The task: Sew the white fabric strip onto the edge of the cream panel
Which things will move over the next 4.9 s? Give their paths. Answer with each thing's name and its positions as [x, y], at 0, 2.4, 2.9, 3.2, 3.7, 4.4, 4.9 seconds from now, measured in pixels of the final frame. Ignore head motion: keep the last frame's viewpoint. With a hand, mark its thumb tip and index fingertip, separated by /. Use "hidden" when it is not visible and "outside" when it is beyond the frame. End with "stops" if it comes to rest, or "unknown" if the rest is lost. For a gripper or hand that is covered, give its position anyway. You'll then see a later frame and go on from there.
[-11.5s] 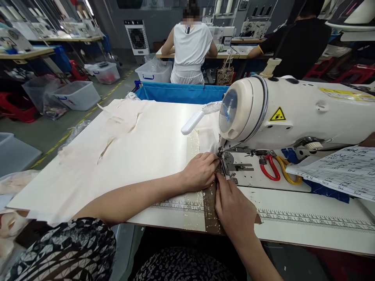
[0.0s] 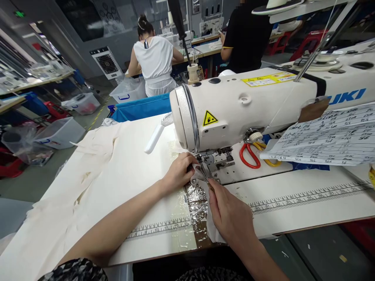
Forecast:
wooden-handled awl: [210, 183] [244, 229] [234, 213] [229, 207] [223, 197] [207, 198] [218, 199]
sheer cream fabric panel: [202, 183] [218, 211] [213, 207] [211, 207] [206, 208] [196, 204] [197, 196]
left hand: [193, 167]/[197, 166] [197, 174]/[200, 169] [193, 172]/[200, 169] [193, 175]/[201, 172] [193, 178]/[202, 173] [197, 173]/[199, 172] [196, 164]/[196, 168]
right hand: [213, 190]/[208, 180] [229, 232]/[224, 222] [222, 217]/[217, 208] [219, 209]/[215, 202] [214, 197]/[210, 193] [203, 201]/[194, 191] [215, 203]/[211, 191]

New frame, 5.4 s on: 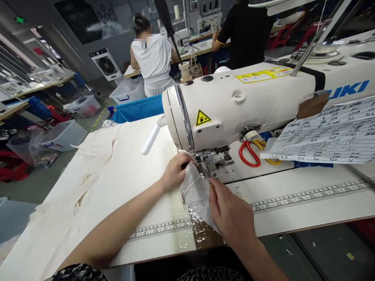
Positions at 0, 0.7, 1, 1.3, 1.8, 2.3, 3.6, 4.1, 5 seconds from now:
wooden-handled awl: [211, 185] [209, 185] [209, 184] [209, 185] [209, 183] [218, 212] [218, 210] [212, 204] [212, 204]
sheer cream fabric panel: [196, 190] [195, 190] [195, 190] [197, 192] [196, 189] [198, 207] [206, 211] [206, 207] [195, 193]
left hand: [196, 164]/[196, 167] [196, 164]/[194, 167] [196, 164]/[194, 166] [197, 165]/[197, 166] [196, 164]/[193, 167] [193, 172]/[201, 173] [200, 190]/[202, 170] [201, 196]/[205, 176] [191, 176]/[196, 167]
right hand: [216, 187]/[211, 180] [214, 187]/[209, 179] [214, 187]/[209, 179] [214, 187]/[209, 178] [213, 187]/[209, 178] [221, 214]/[216, 203] [224, 215]/[216, 206] [220, 209]/[211, 203] [207, 204]/[203, 200]

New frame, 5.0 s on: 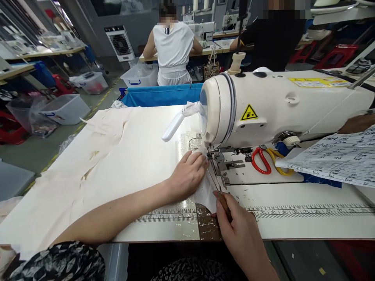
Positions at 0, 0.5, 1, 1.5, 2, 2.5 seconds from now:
wooden-handled awl: [223, 201] [242, 214] [252, 217] [247, 212] [237, 213] [216, 197]
sheer cream fabric panel: [205, 187] [213, 186] [200, 159] [199, 155] [197, 149] [196, 146]
white fabric strip: [218, 187] [230, 216] [230, 217] [231, 217] [225, 210] hidden
left hand: [203, 170]/[208, 163] [210, 186]/[213, 171] [214, 189]/[215, 173] [214, 190]/[215, 172] [212, 181]/[213, 167] [209, 178]/[211, 169]
right hand: [219, 199]/[213, 196] [238, 216]/[231, 208] [244, 215]/[236, 209] [247, 215]/[244, 199] [229, 211]/[223, 205] [212, 189]/[211, 179]

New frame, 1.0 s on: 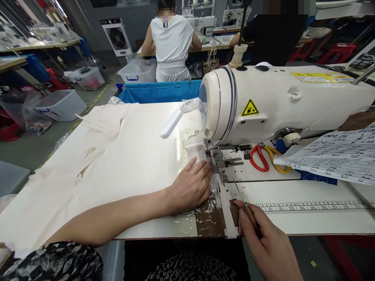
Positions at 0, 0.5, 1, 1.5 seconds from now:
wooden-handled awl: [249, 214] [245, 209] [234, 210] [214, 194]
sheer cream fabric panel: [198, 156] [197, 152] [196, 146] [194, 143]
white fabric strip: [228, 214] [228, 214] [223, 207] hidden
left hand: [212, 186]/[213, 170] [212, 187]/[213, 170] [210, 178]/[211, 164] [207, 175]/[209, 166]
right hand: [242, 212]/[234, 206] [245, 211]/[242, 196] [227, 208]/[221, 202] [210, 186]/[209, 176]

